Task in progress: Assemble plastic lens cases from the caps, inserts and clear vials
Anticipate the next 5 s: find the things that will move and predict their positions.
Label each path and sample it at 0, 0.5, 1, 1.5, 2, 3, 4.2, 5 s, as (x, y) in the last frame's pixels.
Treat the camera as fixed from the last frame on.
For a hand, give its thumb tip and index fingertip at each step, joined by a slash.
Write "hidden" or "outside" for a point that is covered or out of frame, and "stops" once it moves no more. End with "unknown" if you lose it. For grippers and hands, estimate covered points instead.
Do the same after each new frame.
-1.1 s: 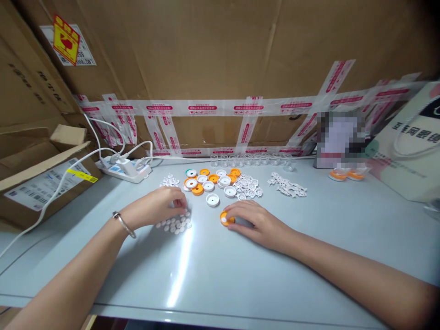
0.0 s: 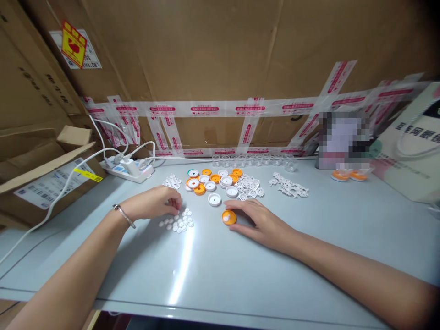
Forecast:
left hand: (178, 210)/(179, 213) (178, 205)/(180, 208) (167, 224)/(166, 221) (163, 219)/(167, 221) (230, 222)/(223, 215) (218, 229)/(229, 226) (209, 227)/(231, 228) (212, 217)/(225, 215)
right hand: (233, 226)/(223, 207) (236, 226)/(229, 205) (239, 224)/(231, 207) (242, 216)/(234, 200) (245, 233)/(233, 229) (241, 214)/(234, 214) (237, 221)/(230, 222) (239, 215)/(236, 215)

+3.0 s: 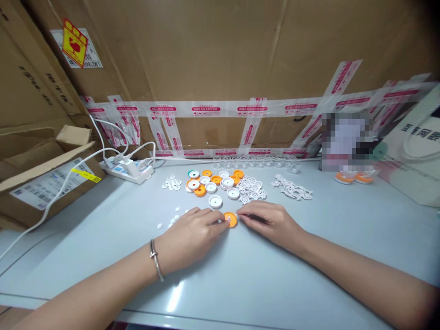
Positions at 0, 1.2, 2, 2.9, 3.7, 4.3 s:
white round cap insert: (215, 201) (215, 201) (215, 201) (217, 201) (232, 204) (232, 208)
left hand: (219, 232)/(231, 229) (209, 231)/(233, 232) (213, 220)/(227, 217) (216, 218)/(222, 213) (228, 201)/(227, 205) (229, 206)/(229, 210)
right hand: (243, 217)/(235, 217) (239, 225)/(232, 226) (241, 218)/(238, 218) (237, 231)/(231, 217) (241, 205)/(232, 201) (237, 208)/(237, 210)

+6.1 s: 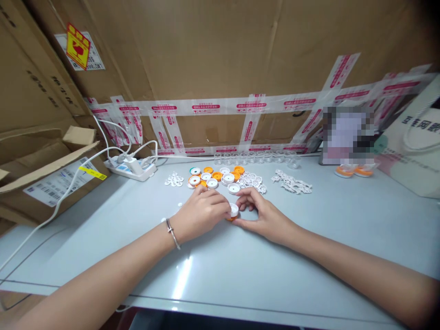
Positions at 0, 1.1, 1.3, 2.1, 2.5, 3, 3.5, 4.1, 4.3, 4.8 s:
left hand: (230, 213)/(230, 214) (229, 218)/(229, 218) (230, 218)/(227, 219) (229, 219)/(227, 221) (229, 220)/(227, 224) (228, 217)/(230, 219) (225, 214)/(232, 222) (225, 217)/(230, 219) (230, 221)/(232, 214) (232, 220)/(229, 215)
right hand: (234, 221)/(236, 198) (236, 220)/(235, 201) (237, 220)/(235, 202) (236, 222)/(236, 205) (237, 223)/(236, 206) (236, 221)/(237, 205) (238, 223)/(238, 206) (262, 188)/(260, 183) (297, 166)/(299, 167) (297, 194)/(299, 191)

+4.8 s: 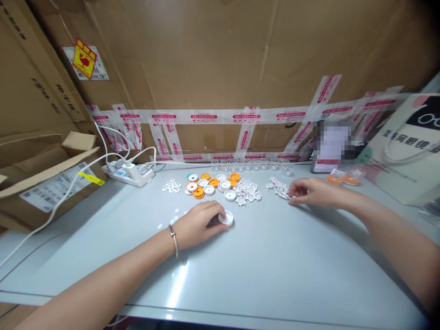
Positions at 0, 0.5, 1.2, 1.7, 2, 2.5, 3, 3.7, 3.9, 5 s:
white lens holder stem: hidden (289, 191) (234, 210) (227, 215) (215, 199) (216, 193) (226, 207) (222, 199) stops
white lattice lens basket: hidden hidden hidden hidden hidden (243, 201) (237, 213) (227, 195) stops
left hand: (227, 226)/(225, 221) (227, 221)/(228, 210) (235, 221)/(234, 214) (229, 220)/(229, 220) (219, 204)/(220, 208) (221, 201)/(223, 207) (228, 214)/(229, 219) (220, 205)/(222, 208) (221, 206)/(223, 207) (223, 203)/(226, 212)
right hand: (289, 201)/(292, 198) (288, 190)/(292, 193) (244, 226)/(236, 225) (245, 215)/(236, 215) (247, 202)/(243, 199) (245, 199)/(242, 200) (240, 205)/(238, 207) (225, 197)/(228, 202) (224, 196)/(229, 200) (227, 200)/(226, 198)

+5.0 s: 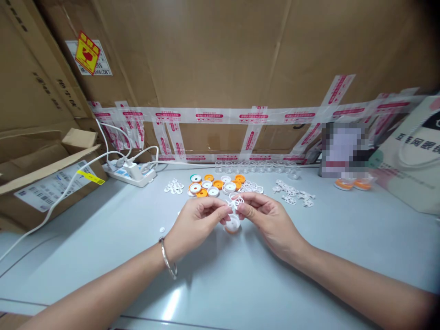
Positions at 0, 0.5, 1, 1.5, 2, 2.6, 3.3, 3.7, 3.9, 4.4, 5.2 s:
white lens holder stem: (230, 205) (231, 209) (236, 219) (234, 220) (238, 213) (242, 216) (237, 215) (238, 214) (239, 215) (240, 218) (242, 219)
white lattice lens basket: (236, 202) (239, 206) (240, 216) (240, 211) (241, 209) (245, 211) (242, 210) (241, 210) (242, 211) (243, 214) (246, 214)
left hand: (232, 208)/(235, 218) (220, 216)/(229, 216) (227, 234)/(230, 232) (234, 231)/(237, 214) (230, 225)/(240, 218) (230, 229)/(244, 223) (231, 229)/(240, 226) (229, 225)/(240, 221) (230, 227)/(242, 223) (231, 228)/(242, 229) (241, 232)/(242, 232)
right hand: (236, 205)/(235, 202) (240, 205)/(236, 205) (238, 221)/(236, 216) (240, 213)/(237, 212) (242, 207)/(238, 211) (245, 214)/(241, 210) (238, 215)/(234, 213) (244, 212)/(235, 204) (242, 217)/(241, 211) (240, 218)/(240, 213) (246, 218)/(243, 216)

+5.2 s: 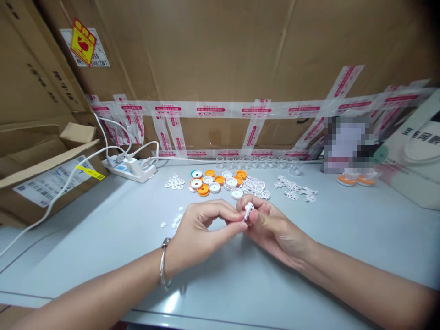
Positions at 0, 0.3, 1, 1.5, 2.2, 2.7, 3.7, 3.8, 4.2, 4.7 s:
white lens holder stem: (246, 214) (244, 211) (236, 207) (240, 212) (240, 220) (227, 201) (230, 203) (230, 203) (244, 225) hidden
white lattice lens basket: (250, 209) (248, 206) (239, 203) (242, 205) (239, 213) (226, 197) (228, 197) (229, 198) (242, 219) hidden
white lattice lens basket: hidden hidden hidden hidden hidden hidden (263, 191) (265, 190) (250, 206) (245, 201)
left hand: (245, 227)/(245, 227) (244, 223)/(242, 222) (233, 217)/(238, 221) (235, 224)/(237, 224) (244, 229)/(245, 206) (230, 212)/(229, 193) (231, 213)/(233, 195) (231, 214)/(234, 195) (244, 238)/(253, 214) (236, 226)/(253, 212)
right hand: (251, 213)/(247, 211) (245, 211)/(247, 208) (241, 209)/(236, 195) (239, 210)/(238, 203) (244, 213)/(241, 202) (264, 196)/(262, 196) (266, 193)/(266, 193) (263, 191)/(264, 191) (253, 207)/(249, 207) (247, 203)/(242, 204)

